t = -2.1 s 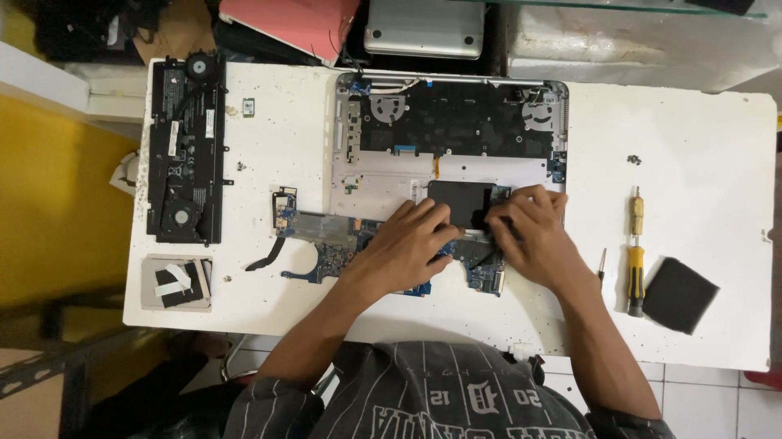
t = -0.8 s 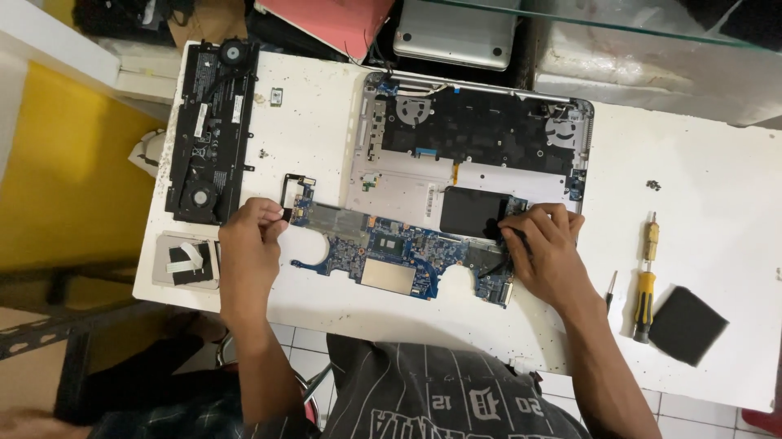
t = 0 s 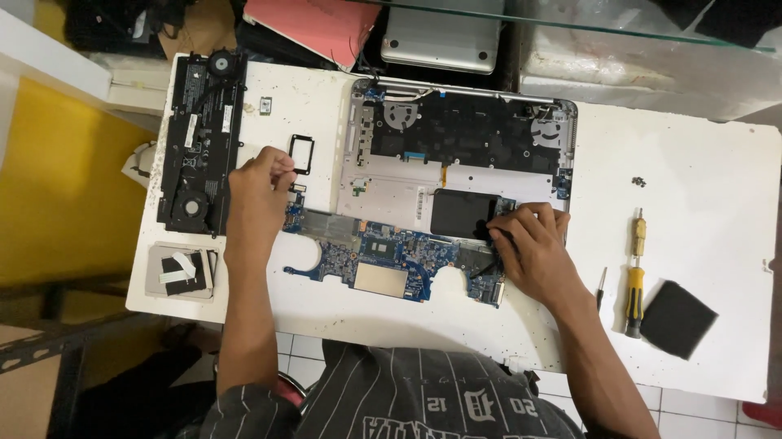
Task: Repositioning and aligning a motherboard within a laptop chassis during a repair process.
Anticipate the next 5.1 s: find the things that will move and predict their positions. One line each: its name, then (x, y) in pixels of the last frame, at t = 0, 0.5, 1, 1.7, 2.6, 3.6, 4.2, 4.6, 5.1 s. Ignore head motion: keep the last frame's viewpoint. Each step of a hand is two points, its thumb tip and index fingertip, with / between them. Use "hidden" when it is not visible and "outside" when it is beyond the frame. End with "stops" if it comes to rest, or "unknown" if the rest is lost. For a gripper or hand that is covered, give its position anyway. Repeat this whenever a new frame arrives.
black rectangular bracket with cable: (298, 172) (311, 129) (304, 134) stops
small dark cleaning pad: hidden hidden (504, 247) (507, 225) (482, 250) (493, 243) (488, 242) (511, 230) (507, 227)
left hand: (293, 175)/(294, 168) (308, 135)/(310, 130) (466, 271)/(467, 236) (464, 266)/(461, 243) (465, 269)/(464, 240) (469, 269)/(465, 239) stops
right hand: (490, 230)/(490, 230) (494, 232)/(491, 230) (502, 252)/(505, 250) (511, 229)/(506, 224) (479, 255)/(481, 252) (489, 247)/(494, 247) (489, 246)/(487, 246) (505, 235)/(512, 238) (500, 238)/(507, 235)

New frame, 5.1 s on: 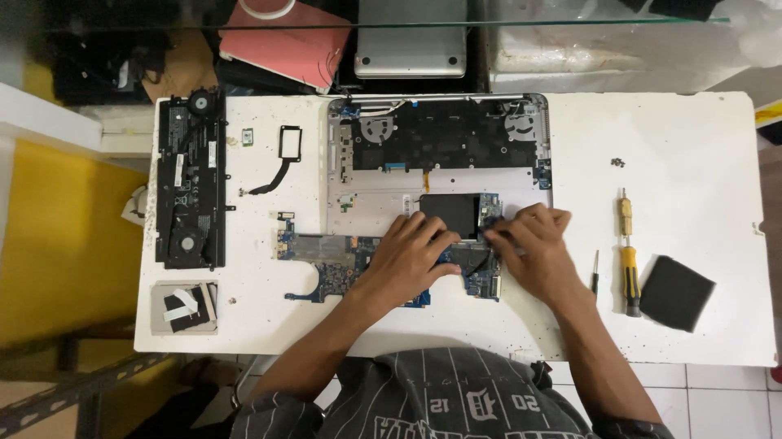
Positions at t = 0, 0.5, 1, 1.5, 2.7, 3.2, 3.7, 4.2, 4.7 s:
small dark cleaning pad: (490, 226) (466, 245) (469, 238) (485, 228) (489, 217) (485, 235) (489, 221) (494, 209) (501, 212)
right hand: (485, 237)/(492, 233) (464, 251)/(467, 245) (470, 242)/(469, 239) (490, 230)/(484, 228) (496, 220)/(492, 219) (484, 242)/(489, 245) (486, 228)/(491, 232) (501, 213)/(499, 212) (502, 215)/(498, 209)

